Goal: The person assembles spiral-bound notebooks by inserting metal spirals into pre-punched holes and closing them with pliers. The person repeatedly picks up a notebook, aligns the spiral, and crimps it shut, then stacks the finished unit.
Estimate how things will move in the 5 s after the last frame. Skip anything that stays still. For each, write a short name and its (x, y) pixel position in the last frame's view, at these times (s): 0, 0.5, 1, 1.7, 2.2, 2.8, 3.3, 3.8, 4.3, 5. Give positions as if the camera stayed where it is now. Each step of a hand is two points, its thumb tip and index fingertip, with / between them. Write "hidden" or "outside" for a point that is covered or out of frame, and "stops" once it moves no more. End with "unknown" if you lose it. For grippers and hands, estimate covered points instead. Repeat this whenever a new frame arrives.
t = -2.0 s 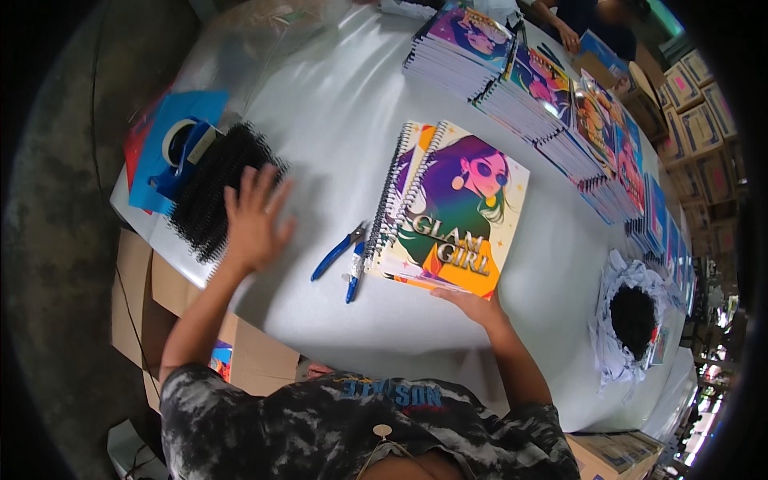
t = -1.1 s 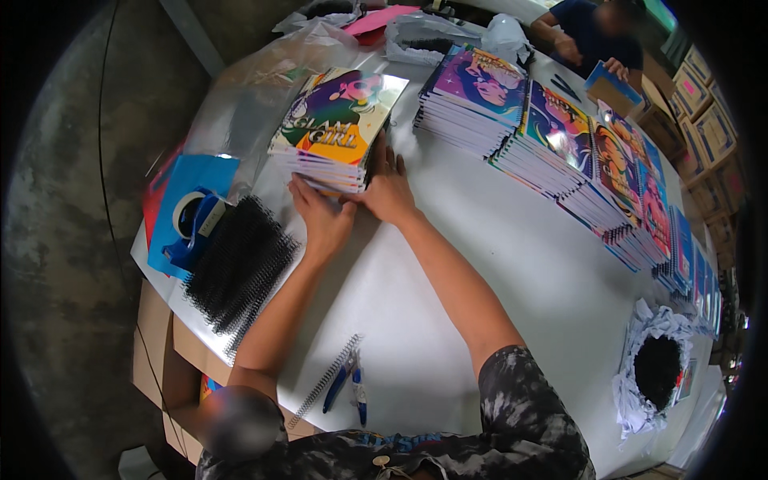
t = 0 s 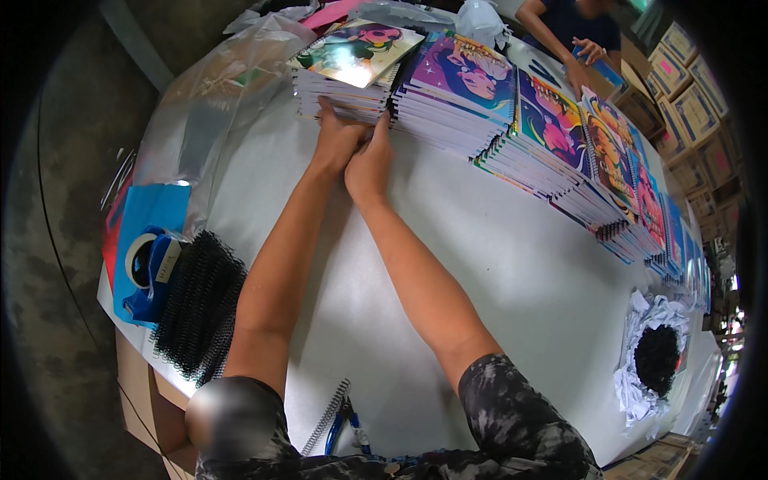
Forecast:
stack of yellow-covered spiral notebooks: (350, 67) (362, 65) (356, 90) stops
purple illustrated spiral notebook: (463, 72) (467, 71) (490, 49) (368, 41) (398, 44) stops
blue-handled pliers: (340, 422) (340, 422) (340, 422) (340, 422) (340, 422) (340, 422) (344, 407) (273, 358) (289, 358) (289, 358)
blue and white pen: (360, 437) (360, 437) (360, 437) (360, 437) (360, 437) (360, 437) (366, 430) (290, 378) (316, 382) (316, 382)
black spiral coil: (326, 416) (326, 416) (326, 416) (326, 416) (326, 416) (326, 416) (323, 384) (269, 320) (281, 330) (281, 330)
stack of unbound purple notebooks: hidden hidden hidden hidden hidden hidden hidden hidden (230, 432) (231, 413)
left hand: (368, 128)/(328, 108) (342, 70)/(345, 51) (348, 87)/(343, 64) (341, 120)/(332, 108) (300, 77)/(266, 71) (331, 2)/(298, 3) (390, 426)/(381, 387) (306, 381)/(293, 355) (274, 462)/(260, 453) (227, 405)/(236, 395)
right hand: (355, 133)/(375, 113) (468, 113)/(475, 90) (514, 84)/(515, 70) (377, 76)/(362, 66) (354, 128)/(356, 83) (336, 176)/(356, 143) (419, 331)/(400, 282) (402, 428)/(407, 403) outside/(303, 474) (280, 429)/(259, 397)

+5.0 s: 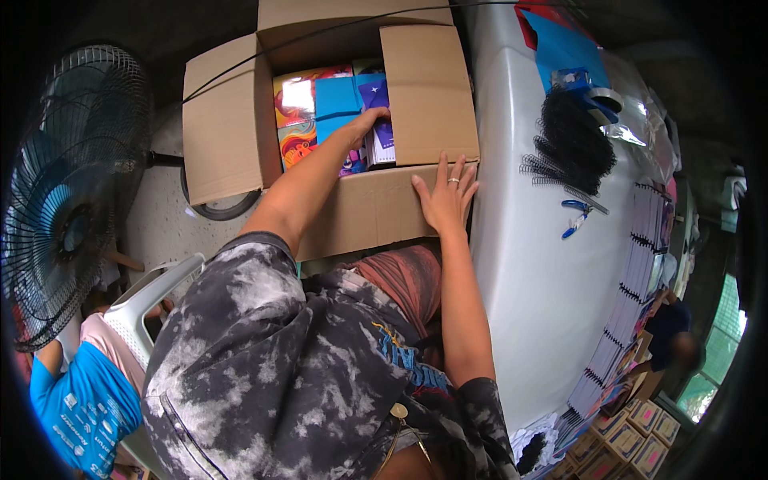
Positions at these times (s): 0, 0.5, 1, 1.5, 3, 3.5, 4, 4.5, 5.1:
stack of unbound purple notebooks: (379, 118) (385, 112) (384, 116) (381, 113) (593, 306) (588, 322) stops
purple notebook with blue-pink back: hidden hidden hidden hidden (612, 300) (603, 319) (597, 319) (602, 322) (565, 364)
left hand: (391, 113)/(396, 120) (389, 86)/(387, 96) (396, 94)/(405, 105) (390, 94)/(396, 106) (613, 257)/(603, 261) (609, 302)/(634, 281) (570, 316)/(590, 314) (602, 307)/(610, 303) (576, 341)/(606, 331)
right hand: (414, 180)/(448, 154) (408, 194)/(447, 153) (407, 199)/(448, 156) unknown

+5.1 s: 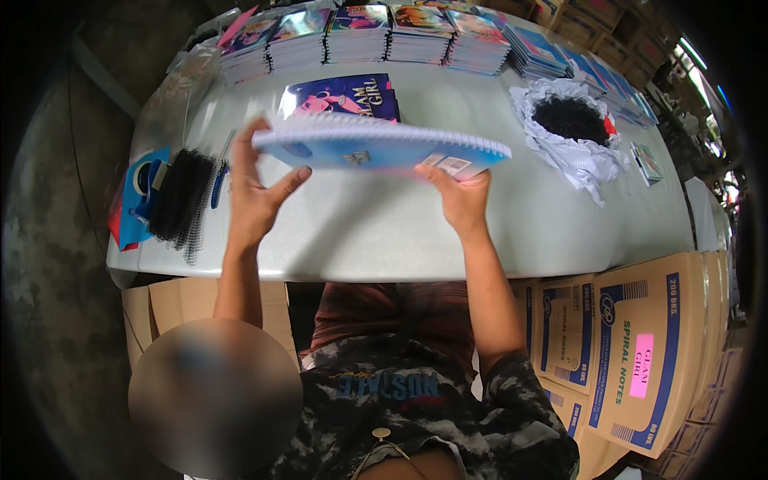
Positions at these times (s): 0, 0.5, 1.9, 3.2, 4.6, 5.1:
black spiral coil: (220, 164) (220, 164) (249, 163) (260, 168) (253, 216) (255, 196)
purple notebook with blue-pink back: (378, 150) (364, 202) (374, 193) (372, 199) (338, 251) (344, 238)
left hand: (314, 174)/(291, 131) (319, 218)/(310, 191) (253, 142)/(267, 148) (293, 182)/(295, 154) (332, 275)/(292, 208) (327, 211)/(294, 187)
right hand: (411, 173)/(413, 156) (395, 211)/(398, 199) (408, 197)/(405, 177) (406, 211)/(400, 197) (369, 259)/(363, 235) (366, 243)/(360, 222)

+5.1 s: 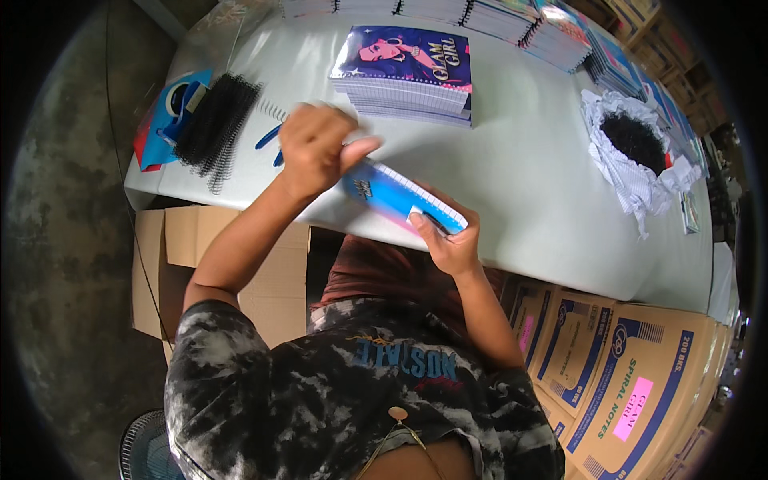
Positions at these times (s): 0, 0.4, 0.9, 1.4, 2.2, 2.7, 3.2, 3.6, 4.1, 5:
black spiral coil: (306, 130) (304, 135) (308, 137) (311, 140) (325, 139) (321, 149) (362, 140) (462, 161) (530, 190) (527, 164)
purple notebook with blue-pink back: (390, 196) (389, 199) (399, 196) (398, 192) (379, 187) (380, 192) (388, 173) (446, 241) (496, 199) (502, 187)
purple notebook with blue-pink back: (404, 55) (404, 55) (404, 55) (404, 55) (404, 55) (404, 55) (404, 55) (404, 55) (404, 55) (417, 169)
left hand: (381, 163)/(350, 129) (375, 215)/(344, 128) (373, 181)/(374, 134) (372, 175)/(377, 157) (387, 246)/(387, 178) (410, 228)/(380, 139) (432, 265)/(422, 174) (446, 168)/(449, 154) (459, 143)/(460, 137) (364, 176)/(361, 136)
right hand: (414, 207)/(413, 184) (417, 210)/(410, 188) (415, 202)/(414, 177) (418, 201)/(414, 176) (413, 204)/(406, 180) (404, 210)/(397, 177) (402, 208)/(413, 164) (475, 181)/(474, 160) (482, 164)/(494, 151) (462, 192)/(467, 179)

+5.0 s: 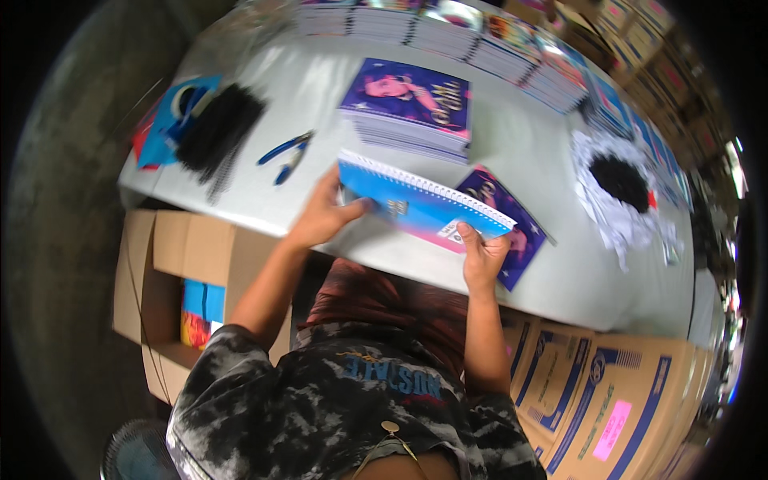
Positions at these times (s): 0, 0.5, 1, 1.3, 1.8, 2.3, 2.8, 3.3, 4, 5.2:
purple notebook with blue-pink back: (418, 202) (408, 206) (412, 203) (409, 204) (412, 202) (413, 206) (412, 212) (396, 224) (394, 239) (393, 213)
black spiral coil: hidden hidden hidden (255, 144) (309, 160) (315, 146) (313, 145) (315, 152) (334, 165) (384, 184)
small bunch of black spiral coils: hidden (237, 139) (268, 152) stops
left hand: (366, 204)/(367, 165) (260, 132)/(246, 129) (283, 119)/(276, 118) (286, 115)/(287, 131) (341, 146)/(332, 167) (351, 154)/(354, 132) (353, 153)/(355, 133) (363, 211)/(325, 144) (376, 272)/(366, 196) (405, 297)/(414, 226)
right hand: (457, 227)/(463, 215) (450, 223)/(452, 204) (453, 220)/(457, 200) (453, 221)/(458, 197) (453, 222)/(455, 200) (451, 224)/(451, 204) (446, 233)/(442, 212) (435, 246)/(431, 225) (417, 258)/(422, 233) (424, 247)/(426, 220)

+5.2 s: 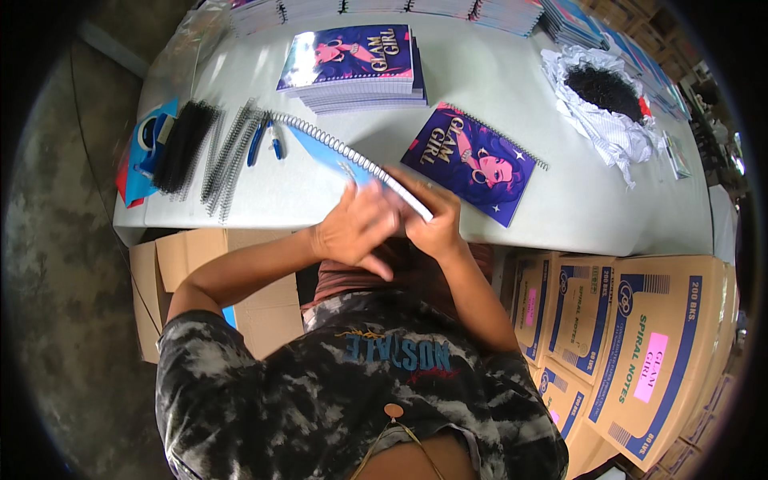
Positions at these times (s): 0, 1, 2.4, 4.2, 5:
purple notebook with blue-pink back: (354, 170) (405, 127) (475, 165) (474, 140) (474, 140)
purple notebook with blue-pink back: (348, 54) (348, 54) (348, 54) (402, 164) (395, 166)
black spiral coil: (336, 144) (421, 136) (456, 199) (456, 171) hidden
black spiral coil: hidden hidden hidden (266, 129) (278, 147)
left hand: (392, 255)/(374, 178) (414, 226)/(391, 141) (419, 184)/(409, 149) (274, 121)/(286, 133) (298, 127)/(302, 152)
right hand: (397, 198)/(387, 168) (370, 234)/(405, 142) (480, 237)/(522, 221) (438, 168)/(438, 147) (432, 174)/(428, 150)

